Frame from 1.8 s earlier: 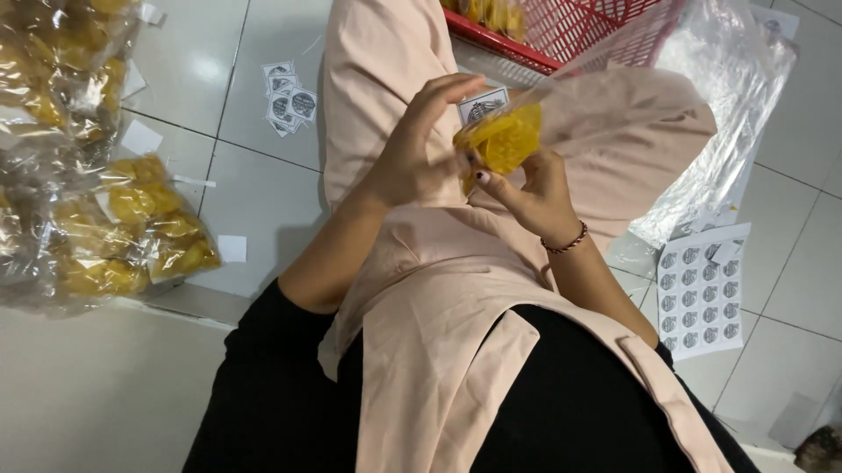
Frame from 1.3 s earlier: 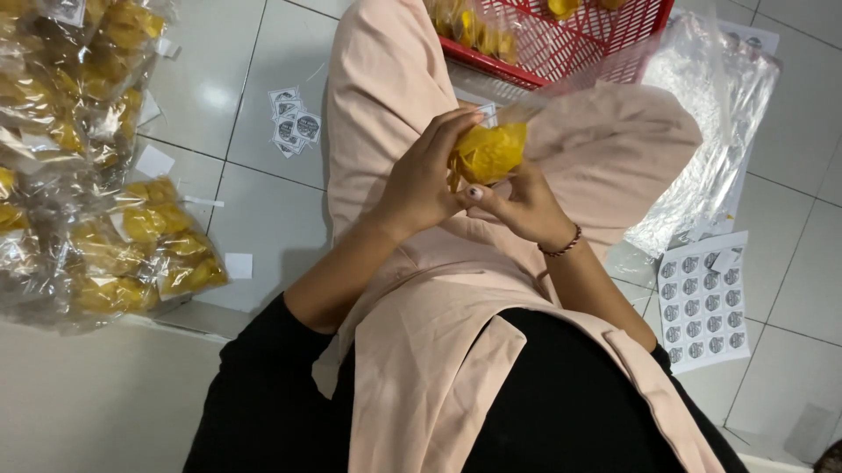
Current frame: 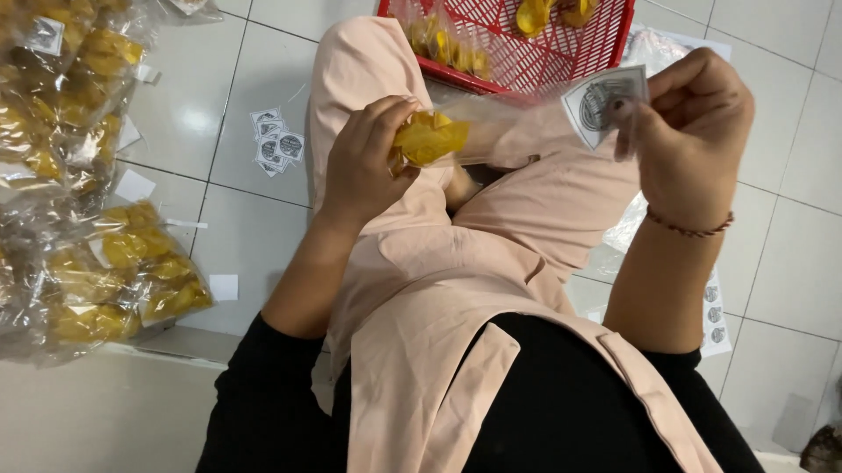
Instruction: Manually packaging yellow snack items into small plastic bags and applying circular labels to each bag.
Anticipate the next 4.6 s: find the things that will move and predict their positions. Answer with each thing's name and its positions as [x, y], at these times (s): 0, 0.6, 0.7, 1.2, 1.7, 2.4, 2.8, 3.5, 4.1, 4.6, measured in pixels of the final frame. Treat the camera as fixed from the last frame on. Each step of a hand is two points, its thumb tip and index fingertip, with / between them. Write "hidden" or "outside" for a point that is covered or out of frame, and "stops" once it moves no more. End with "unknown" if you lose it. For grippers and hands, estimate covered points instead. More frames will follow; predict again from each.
small clear bag of yellow chips: [434, 137] [409, 125] [409, 128] [432, 138] [418, 127] [430, 136] [439, 142] [446, 148] [437, 143] [433, 146]
square label with round logo: [605, 105] [526, 136] [542, 139] [526, 133] [488, 136] [488, 140] [486, 147] [489, 155] [477, 149] [475, 153]
left hand: [414, 159]/[415, 105] [391, 142]/[385, 94] [397, 140]/[389, 95] [423, 173]/[384, 90] [403, 147]/[385, 102] [420, 157]/[407, 114] [436, 165]/[427, 121] [444, 170]/[438, 120] [434, 174]/[429, 114] [430, 177]/[424, 116]
right hand: [629, 104]/[658, 97] [627, 136]/[558, 142] [611, 147]/[543, 148] [550, 126]/[533, 113] [528, 147]/[516, 131] [521, 151]/[520, 131] [521, 151]/[518, 134] [510, 163]/[518, 155] [502, 157]/[504, 138] [496, 158]/[503, 151]

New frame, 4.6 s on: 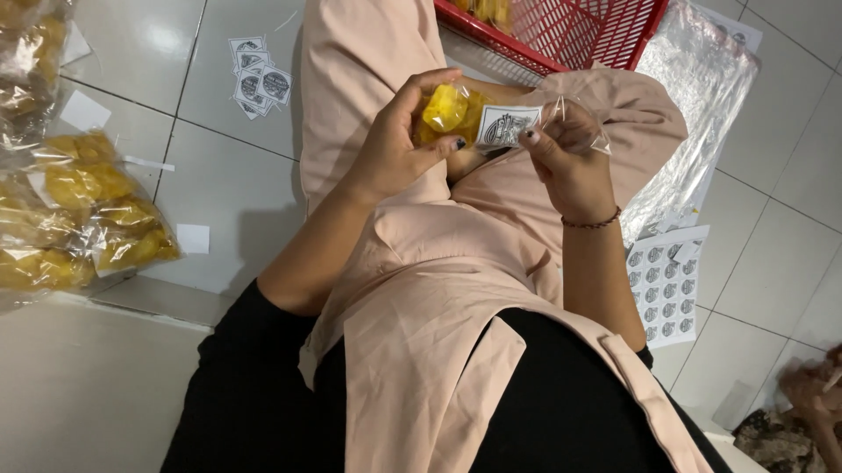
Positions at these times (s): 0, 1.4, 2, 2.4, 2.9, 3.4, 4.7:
small clear bag of yellow chips: [460, 113] [422, 73] [472, 139] [520, 90] [539, 70] [529, 46] [525, 26]
square label with round logo: [507, 127] [441, 79] [455, 147] hidden hidden hidden hidden
left hand: [451, 148]/[457, 77] [375, 62]/[377, 28] [443, 107]/[449, 124] [477, 136]/[471, 63] [496, 90]/[505, 80] [495, 51]/[518, 66] [482, 63]/[484, 62]
right hand: [528, 136]/[537, 128] [613, 108]/[618, 104] [506, 154]/[499, 146] [511, 101]/[525, 98] [541, 80]/[530, 82] [503, 80]/[516, 57] [533, 48]/[517, 62]

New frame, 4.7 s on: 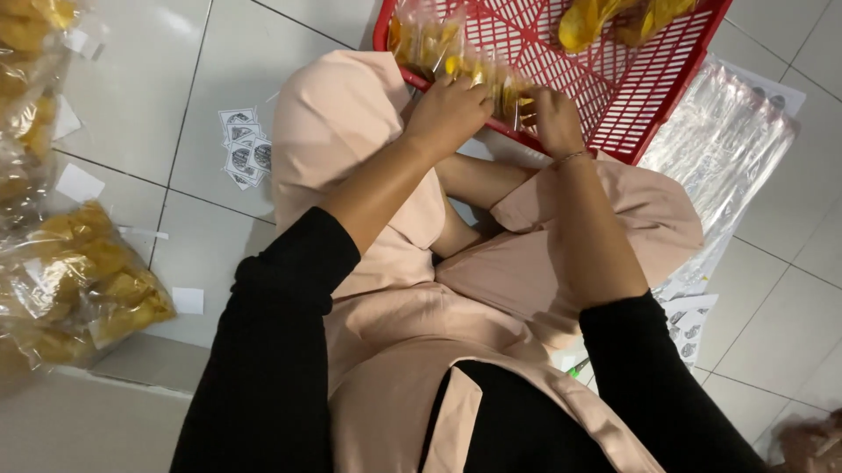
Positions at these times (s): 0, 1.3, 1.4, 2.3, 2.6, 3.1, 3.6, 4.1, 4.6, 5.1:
small clear bag of yellow chips: [585, 20] [573, 4] [570, 6] [389, 207] [334, 357] outside outside outside outside [272, 345]
left hand: [474, 110]/[477, 107] [475, 108]/[500, 92] [475, 107]/[505, 87] [453, 170]/[423, 95] [422, 222]/[391, 150] [346, 205]/[323, 196] [288, 203]/[278, 213] [367, 220]/[348, 196] [416, 271]/[402, 214] [370, 219]/[330, 177]
right hand: [535, 91]/[519, 99] [577, 36]/[579, 14] [571, 46]/[573, 24] [478, 211]/[466, 186] [524, 270]/[620, 233] [490, 293]/[484, 260] [472, 277]/[479, 271] [501, 306]/[507, 293] [465, 361]/[460, 357] [472, 301]/[498, 274]

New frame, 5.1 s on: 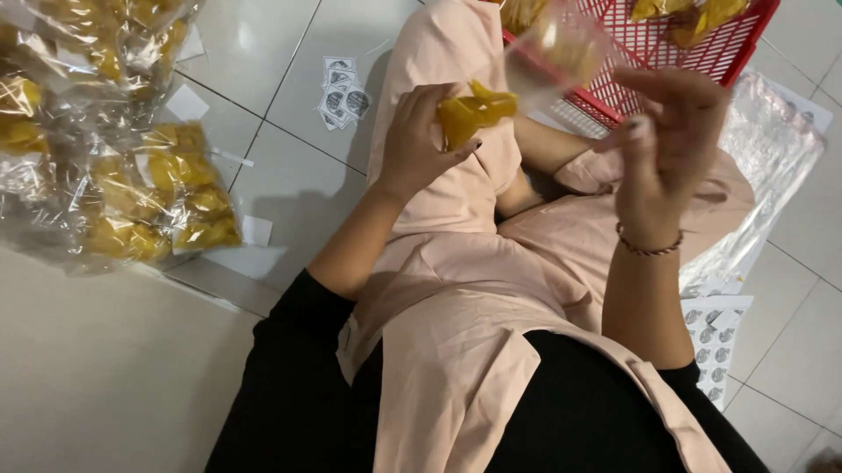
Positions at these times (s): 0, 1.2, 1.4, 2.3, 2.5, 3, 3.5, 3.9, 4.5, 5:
small clear bag of yellow chips: [478, 112] [444, 183] [444, 183] [557, 181] [646, 149] [617, 142] [527, 117] [535, 125] [527, 122] [517, 123]
square label with round logo: [357, 101] hidden hidden [565, 131] [673, 109] [794, 82] [820, 98] [651, 138] [582, 145] [601, 142]
left hand: [473, 142]/[455, 91] [364, 106]/[354, 97] [361, 110]/[359, 109] [554, 143]/[575, 131] [582, 181]/[592, 95] [585, 172]/[616, 105] [490, 148]/[517, 79] [489, 152]/[525, 88] [488, 137]/[524, 80] [484, 121]/[485, 81]
right hand: [622, 119]/[652, 86] [454, 195]/[459, 165] [451, 195]/[457, 166] [565, 191]/[563, 176] [633, 163]/[638, 146] [727, 144]/[765, 105] [811, 117]/outside [682, 148]/[694, 129] [600, 177]/[595, 151] [639, 161]/[628, 133]

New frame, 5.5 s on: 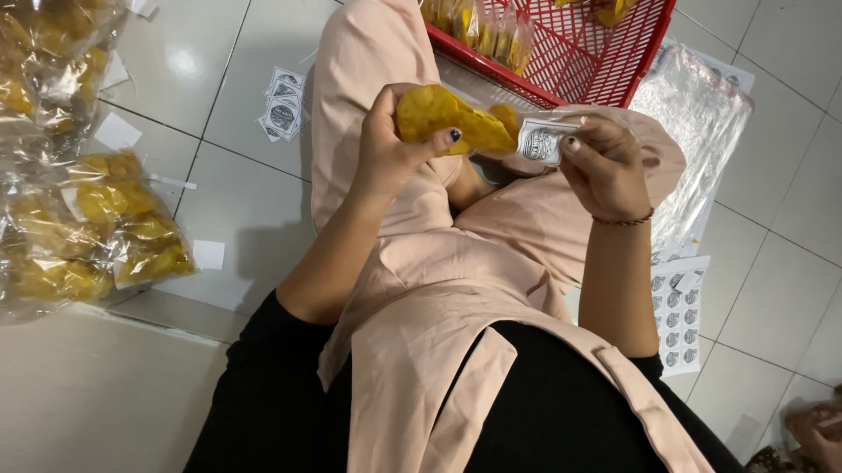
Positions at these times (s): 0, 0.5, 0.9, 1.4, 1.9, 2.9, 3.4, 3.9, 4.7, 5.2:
square label with round logo: [543, 142] [540, 134] [535, 135] [536, 143] [529, 143] [529, 139] [515, 139] [518, 137] [515, 147] [478, 129]
left hand: [450, 136]/[425, 94] [458, 140]/[428, 95] [461, 142]/[429, 97] [461, 149]/[431, 101] [458, 147]/[431, 95] [461, 141]/[447, 111] [463, 143]/[449, 111] [459, 141]/[444, 109] [465, 149]/[451, 110] [415, 126]/[422, 103]
right hand: [570, 144]/[569, 130] [559, 142]/[573, 129] [561, 137]/[568, 124] [555, 145]/[564, 128] [551, 158]/[554, 117] [566, 135]/[572, 123] [555, 136]/[574, 118] [541, 134]/[554, 115] [549, 135]/[552, 129] [688, 127]/[685, 131]

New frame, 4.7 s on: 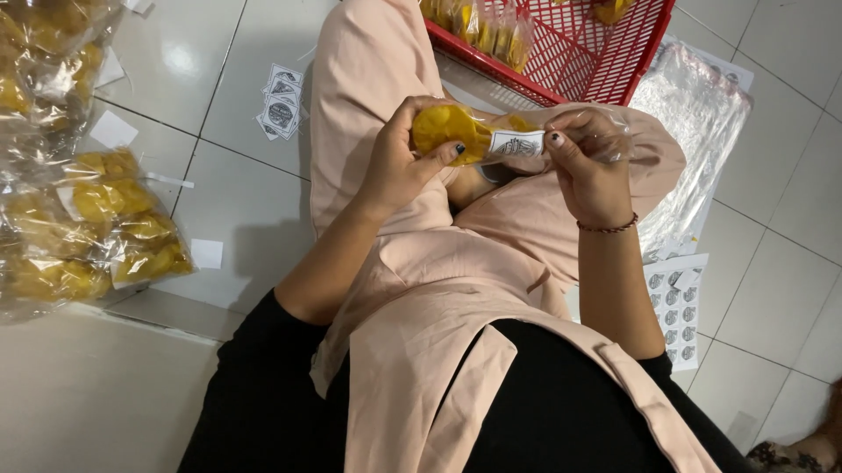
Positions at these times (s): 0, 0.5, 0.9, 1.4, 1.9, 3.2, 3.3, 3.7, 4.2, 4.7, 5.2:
small clear bag of yellow chips: [460, 134] [455, 123] [491, 196] [520, 154] [512, 176] [537, 120] [535, 114] [540, 122] [489, 95] [566, 42] [550, 86]
square label with round logo: [517, 145] [479, 127] [496, 194] hidden hidden hidden hidden hidden hidden [595, 74] hidden
left hand: [466, 147]/[452, 108] [415, 124]/[422, 101] [473, 156]/[490, 144] [476, 153]/[471, 120] [518, 157]/[509, 103] [534, 81]/[557, 60] [538, 83]/[554, 53] [542, 76]/[561, 57] [556, 75]/[562, 86] [600, 141]/[612, 125] [509, 103]/[525, 84]
right hand: [551, 132]/[554, 127] [692, 124]/[689, 128] [533, 210]/[530, 183] [564, 151]/[563, 150] [557, 149]/[558, 151] [581, 119]/[589, 69] [571, 102]/[571, 90] [579, 93]/[585, 84] [555, 125]/[538, 118] [616, 77]/[605, 86] [558, 87]/[563, 94]

